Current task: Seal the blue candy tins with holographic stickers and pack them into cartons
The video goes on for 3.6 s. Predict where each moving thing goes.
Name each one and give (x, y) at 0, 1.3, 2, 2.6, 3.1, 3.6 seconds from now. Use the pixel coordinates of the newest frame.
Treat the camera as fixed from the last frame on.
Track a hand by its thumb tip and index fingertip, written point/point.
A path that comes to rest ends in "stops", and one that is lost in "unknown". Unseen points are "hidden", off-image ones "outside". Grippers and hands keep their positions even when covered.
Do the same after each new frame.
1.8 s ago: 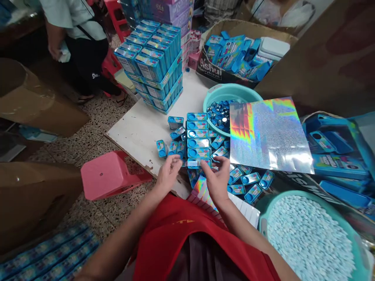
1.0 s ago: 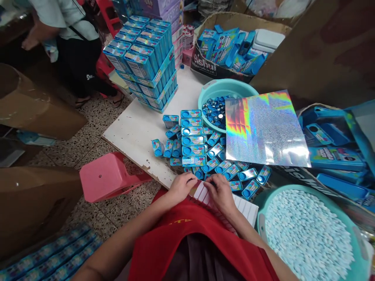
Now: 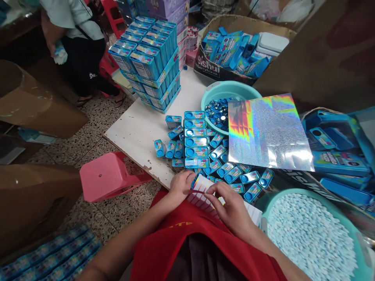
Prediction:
striped, mostly used sticker sheet: (221, 201) (213, 200) (213, 200) (218, 217) hidden hidden
holographic sticker strip: (200, 192) (193, 153) (194, 152) hidden hidden hidden
left hand: (195, 175)/(197, 179) (186, 149)/(182, 160) (188, 169)/(182, 155) (200, 194)/(202, 179) (162, 238)/(167, 232) (131, 235)/(134, 233)
right hand: (206, 193)/(206, 198) (202, 148)/(210, 141) (205, 150)/(209, 146) (220, 199)/(220, 201) (181, 236)/(183, 227) (186, 259)/(188, 252)

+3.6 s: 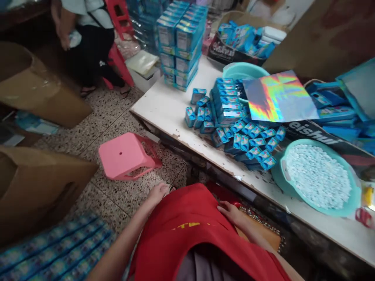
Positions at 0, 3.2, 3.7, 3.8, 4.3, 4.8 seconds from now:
large holographic sticker sheet: (279, 97) (277, 95) (304, 147) (298, 148) (265, 153) (266, 128)
left hand: (168, 188)/(169, 188) (270, 114)/(271, 108) (287, 157)/(289, 141) (281, 129)/(269, 110) (258, 116)/(246, 110) (252, 118)/(236, 107)

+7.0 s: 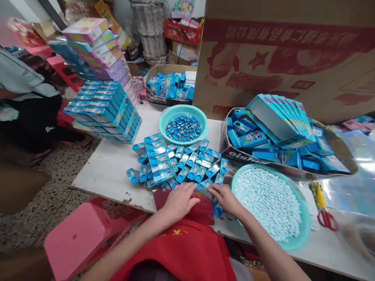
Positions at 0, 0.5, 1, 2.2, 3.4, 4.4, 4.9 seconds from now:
large holographic sticker sheet: (189, 207) (191, 197) (197, 187) (184, 189) (193, 192) (185, 190) (185, 190)
holographic sticker strip: hidden hidden (218, 170) (159, 165) (158, 163) hidden hidden
holographic sticker strip: hidden hidden hidden hidden (204, 173) (154, 156) (158, 154)
left hand: (196, 197)/(197, 189) (202, 171)/(200, 175) (207, 163)/(208, 155) (145, 165)/(147, 163) (195, 168)/(196, 169) (143, 155)/(146, 153) (154, 169)/(149, 163)
right hand: (208, 188)/(210, 196) (208, 181)/(204, 175) (222, 162)/(227, 165) (158, 156)/(166, 152) (206, 176)/(204, 175) (154, 151)/(157, 152) (163, 147)/(168, 144)

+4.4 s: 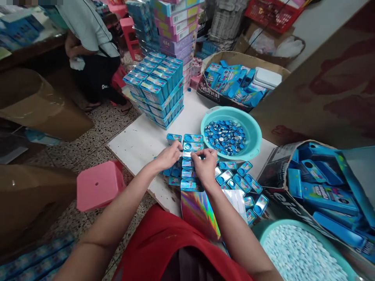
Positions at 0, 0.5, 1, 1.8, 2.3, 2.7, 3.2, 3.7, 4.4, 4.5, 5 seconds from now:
large holographic sticker sheet: (211, 215) (211, 215) (212, 215) (214, 215) (218, 215) (222, 216) (209, 213) stops
holographic sticker strip: hidden hidden hidden hidden (233, 204) (242, 199) (190, 147) stops
left hand: (179, 151)/(182, 150) (186, 172)/(181, 161) (223, 191)/(221, 189) (222, 189)/(222, 189) (222, 191)/(222, 190) (240, 203)/(238, 205) (184, 144)/(180, 145) (184, 155)/(179, 150) (182, 144)/(181, 149) (181, 143)/(177, 150) (180, 148)/(180, 151)
right hand: (193, 152)/(195, 154) (203, 152)/(209, 150) (231, 195)/(230, 187) (229, 201)/(226, 193) (236, 203)/(235, 204) (251, 199)/(253, 203) (199, 145)/(201, 150) (199, 148)/(203, 151) (194, 144)/(198, 148) (192, 144)/(196, 148) (194, 145)/(203, 141)

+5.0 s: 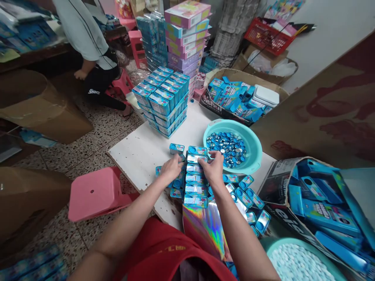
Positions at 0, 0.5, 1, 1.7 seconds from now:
large holographic sticker sheet: (211, 230) (211, 230) (219, 235) (234, 236)
left hand: (184, 159)/(184, 161) (216, 208)/(220, 210) (218, 204)/(221, 204) (250, 218)/(247, 204)
right hand: (199, 158)/(208, 154) (239, 188)/(238, 186) (228, 213)/(225, 201) (269, 225)/(269, 228)

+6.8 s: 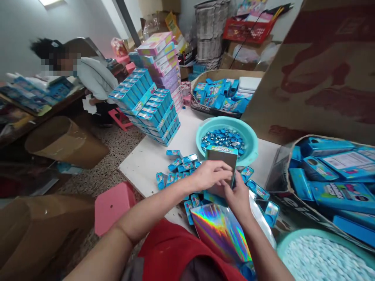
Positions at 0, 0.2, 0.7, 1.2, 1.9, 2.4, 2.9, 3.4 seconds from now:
blue carton tray with white inside: (220, 172) (224, 186) (217, 189) (218, 189) (218, 192) (209, 201) (207, 193) (205, 193)
bunch of three blue candy tins: (169, 180) (169, 180) (173, 181) (173, 181) (164, 179) (207, 184) (204, 174) (204, 172)
left hand: (226, 170)/(226, 168) (167, 167)/(164, 161) (173, 186)/(163, 168) (179, 187)/(168, 168) (166, 184)/(162, 166) (204, 194)/(208, 165) (206, 193)/(194, 156) (181, 174)/(174, 156)
right hand: (226, 180)/(231, 168) (226, 183)/(227, 177) (213, 188)/(220, 177) (218, 190)/(223, 180) (228, 193)/(228, 183) (220, 196)/(215, 186) (208, 188)/(218, 167) (202, 184)/(209, 167)

